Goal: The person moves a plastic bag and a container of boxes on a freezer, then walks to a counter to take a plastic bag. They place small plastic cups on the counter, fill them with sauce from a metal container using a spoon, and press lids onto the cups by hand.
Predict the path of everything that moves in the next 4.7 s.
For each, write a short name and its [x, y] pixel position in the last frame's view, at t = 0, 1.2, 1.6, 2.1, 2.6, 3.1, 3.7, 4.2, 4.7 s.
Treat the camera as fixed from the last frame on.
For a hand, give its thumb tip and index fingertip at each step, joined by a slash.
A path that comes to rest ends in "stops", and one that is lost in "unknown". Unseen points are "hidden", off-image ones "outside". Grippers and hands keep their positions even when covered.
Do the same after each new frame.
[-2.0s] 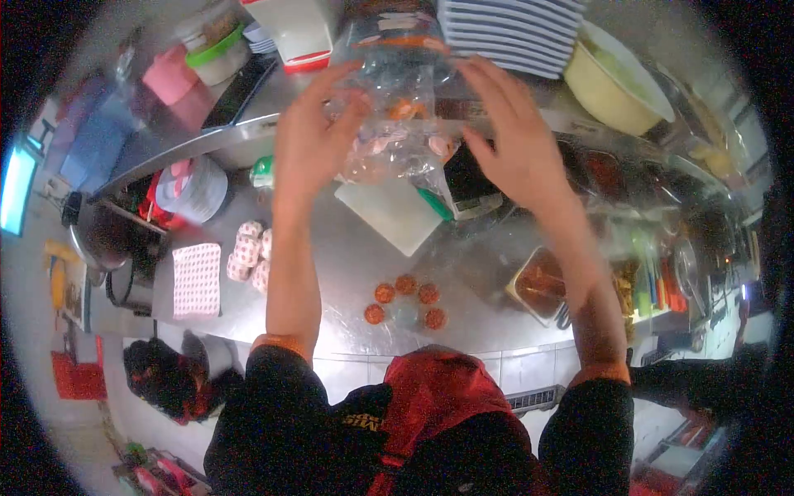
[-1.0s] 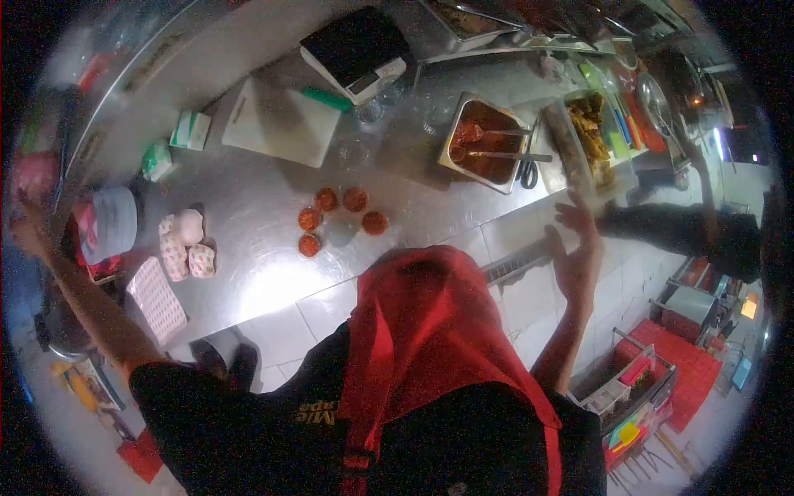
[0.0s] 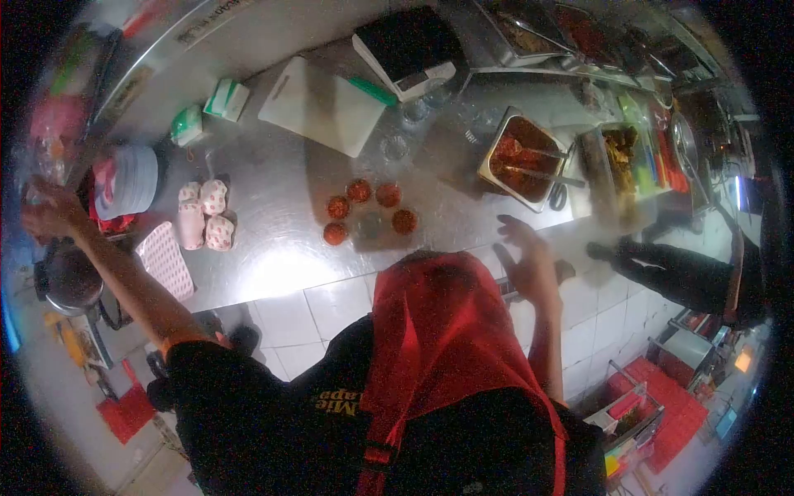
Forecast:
bunch of clear lidded sauce cups: [393, 149] [333, 132] [376, 147] [495, 197] [537, 209] [487, 205] [423, 213] [370, 206] [344, 191]
clear lidded sauce cup: [478, 126] [455, 113] [466, 135] [531, 173] [545, 189] hidden hidden hidden hidden
clear lidded sauce cup: hidden hidden hidden hidden hidden hidden hidden [434, 104] [449, 109]
left hand: [42, 171]/[34, 192] [322, 130]/[328, 115] [364, 142]/[364, 125] [478, 176]/[484, 165] [528, 202]/[526, 189] [473, 205]/[472, 191] [412, 204]/[422, 195] [366, 193]/[383, 188] [334, 185]/[351, 179]
right hand: [499, 243]/[501, 212] [465, 125]/[457, 115] [472, 136]/[479, 125] [535, 170]/[545, 167] [538, 177]/[547, 169] [732, 345]/[716, 352] [637, 458]/[622, 453] [455, 156]/[453, 136] [453, 122]/[459, 108]

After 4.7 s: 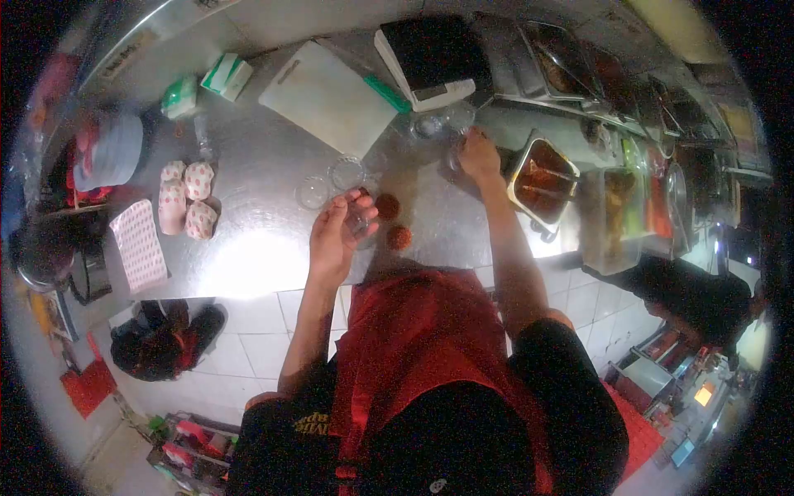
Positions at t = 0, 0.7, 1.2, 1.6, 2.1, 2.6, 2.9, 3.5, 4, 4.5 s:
bunch of clear lidded sauce cups: [354, 208] [405, 199] [399, 197] [389, 198] [389, 199] [364, 208] [351, 210] [352, 203] [354, 195] [370, 185]
clear lidded sauce cup: [460, 126] [444, 174] [443, 174] [441, 176] [433, 186] hidden hidden hidden hidden hidden
clear lidded sauce cup: [428, 125] [428, 125] [428, 125] [428, 125] [428, 125] [428, 125] [436, 127] [444, 135] [445, 154] [423, 173]
left hand: [339, 195]/[356, 191] [392, 182]/[407, 176] [403, 194]/[408, 183] [403, 201]/[403, 189] [395, 203]/[395, 189] [357, 198]/[364, 187] [343, 200]/[350, 189] [349, 197]/[350, 184] [348, 191]/[350, 176] [371, 186]/[371, 169]
right hand: [462, 141]/[471, 127] [436, 195]/[445, 184] [419, 206]/[425, 198] [446, 186]/[447, 184] [441, 190]/[447, 186] [447, 116]/[441, 101] [442, 125]/[439, 117] [447, 135]/[454, 131] [457, 137]/[452, 141] [416, 180]/[411, 183]

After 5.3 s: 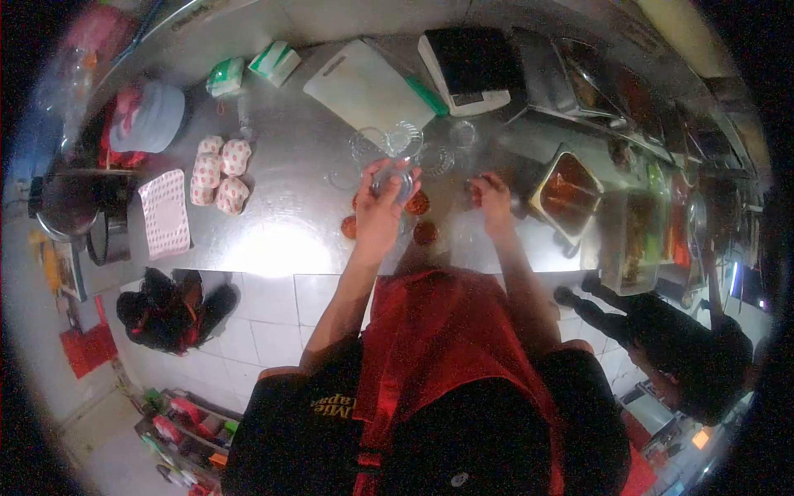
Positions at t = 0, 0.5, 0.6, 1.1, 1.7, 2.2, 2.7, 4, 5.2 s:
bunch of clear lidded sauce cups: [392, 174] [401, 166] [410, 165] [421, 164] [430, 187] [435, 194] [436, 193] [439, 192] [439, 209]
clear lidded sauce cup: [469, 186] [454, 176] [452, 172] [469, 176] hidden hidden hidden hidden hidden
metal spoon: [572, 205] [572, 205] [572, 205] [572, 205] [572, 205] [572, 205] [572, 205] [572, 205] [586, 195]
left hand: [396, 175]/[389, 158] [406, 164]/[395, 152] [411, 165]/[401, 154] [426, 170]/[415, 153] [431, 190]/[429, 171] [443, 201]/[441, 179] [445, 199]/[439, 177] [438, 187]/[443, 174] [436, 206]/[437, 191]
right hand: [473, 178]/[474, 178] [446, 188]/[446, 187] [436, 183]/[437, 182] [431, 179]/[432, 188] [485, 166]/[496, 153] [475, 161]/[480, 137] [474, 171]/[478, 148] [470, 206]/[502, 172] [580, 210]/[579, 208]

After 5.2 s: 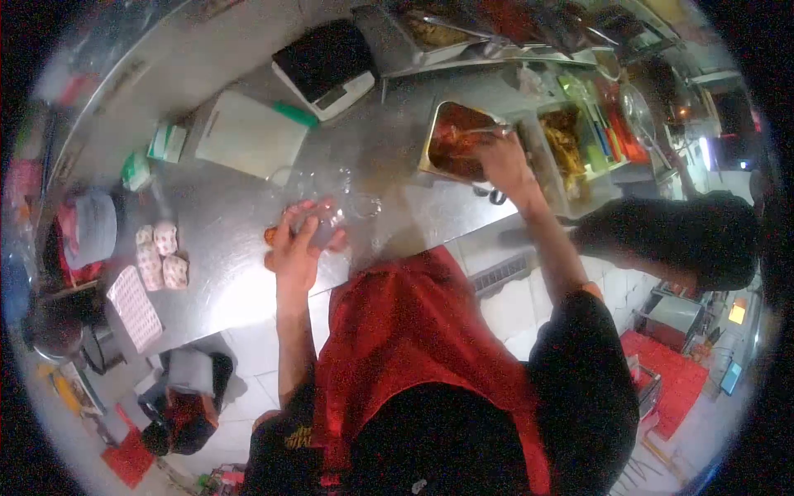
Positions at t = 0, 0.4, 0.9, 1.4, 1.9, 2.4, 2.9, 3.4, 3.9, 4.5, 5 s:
bunch of clear lidded sauce cups: [318, 217] [362, 203] [413, 195] [423, 192] [363, 207] [394, 188] [398, 193] [389, 201] stops
square metal sauce pan: [462, 143] [462, 143] [465, 143] [465, 156] [465, 157] [465, 157] [465, 157] [455, 162] [459, 181] [459, 181] [459, 174]
metal spoon: [478, 134] [479, 128] [474, 119] [475, 167] [468, 159] [480, 154] [479, 157] [463, 170] [484, 184] [468, 172] [479, 160]
left hand: [311, 216]/[310, 201] [356, 201]/[351, 190] [401, 192]/[394, 183] [417, 187]/[405, 180] [368, 210]/[356, 203] [387, 185]/[377, 177] [391, 191]/[381, 184] [381, 198]/[371, 193] stops
right hand: [484, 151]/[483, 150] [485, 135]/[484, 139] [494, 135]/[492, 135] [485, 170]/[483, 169] [491, 161]/[483, 156] [511, 171]/[500, 162] [519, 170]/[502, 163] [485, 170]/[476, 166] [507, 174]/[499, 171] [508, 170]/[494, 164] [500, 161]/[500, 159]

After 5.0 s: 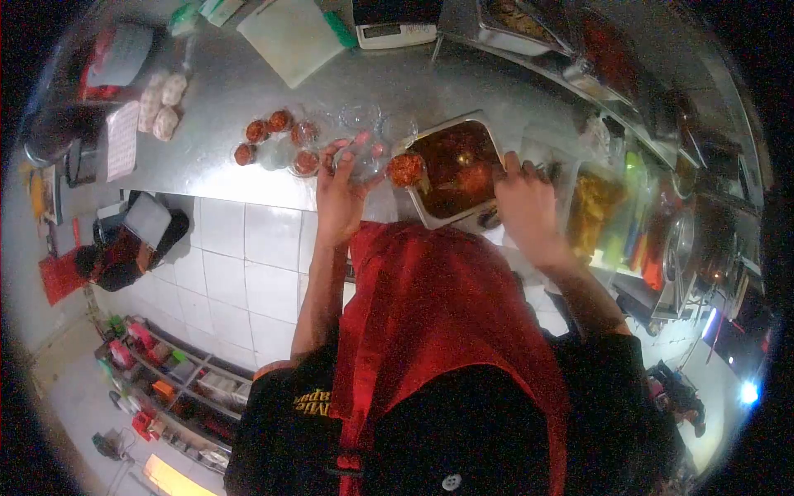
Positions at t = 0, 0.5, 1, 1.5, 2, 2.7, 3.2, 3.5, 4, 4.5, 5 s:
bunch of clear lidded sauce cups: [359, 155] [357, 155] [341, 158] [343, 152] [349, 153] [359, 145] [389, 136] [407, 137] [399, 139] stops
metal spoon: [484, 169] [499, 174] [499, 174] [499, 174] [464, 172] [527, 117] [532, 128] [526, 130] [485, 129] [506, 120] [522, 126]
round metal bowl of chili sauce: hidden hidden [590, 101] [528, 103] [495, 99] stops
left hand: [349, 151]/[346, 140] [344, 150]/[341, 139] [332, 151]/[328, 142] [333, 146]/[331, 135] [335, 144]/[335, 134] [346, 136]/[348, 127] [375, 124]/[374, 114] [399, 123]/[397, 113] [393, 125]/[390, 116] stops
right hand: [507, 184]/[508, 183] [578, 110]/[573, 102] [601, 99]/[599, 92] [530, 135]/[529, 130] [489, 186]/[490, 168] [550, 138]/[544, 126] [555, 150]/[549, 139] [551, 163]/[545, 149] [535, 164]/[520, 145] [537, 136]/[533, 130] [544, 145]/[541, 134]

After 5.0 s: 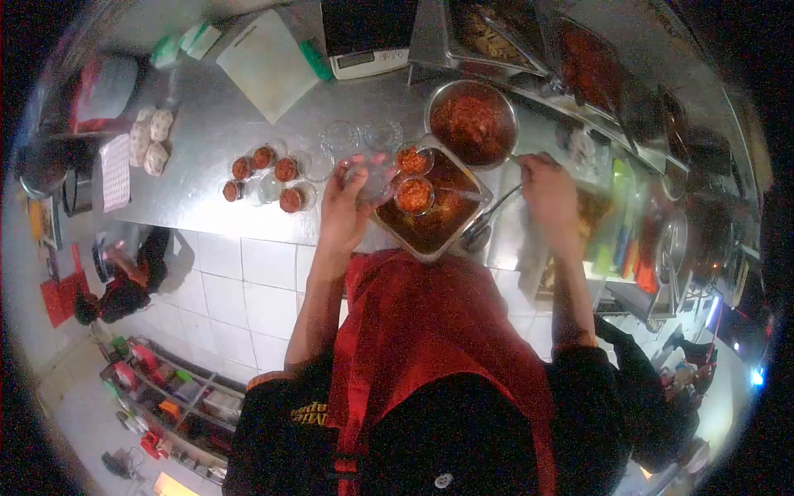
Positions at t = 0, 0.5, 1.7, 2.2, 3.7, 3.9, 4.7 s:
metal spoon: [499, 150] [502, 151] [482, 142] [430, 145] [455, 142] [421, 146] [493, 130]
right hand: [522, 170]/[519, 157] [531, 182]/[527, 170] [505, 156]/[505, 146] [476, 168]/[466, 155] [492, 163]/[490, 155] [469, 167]/[460, 157] [513, 142]/[513, 138]

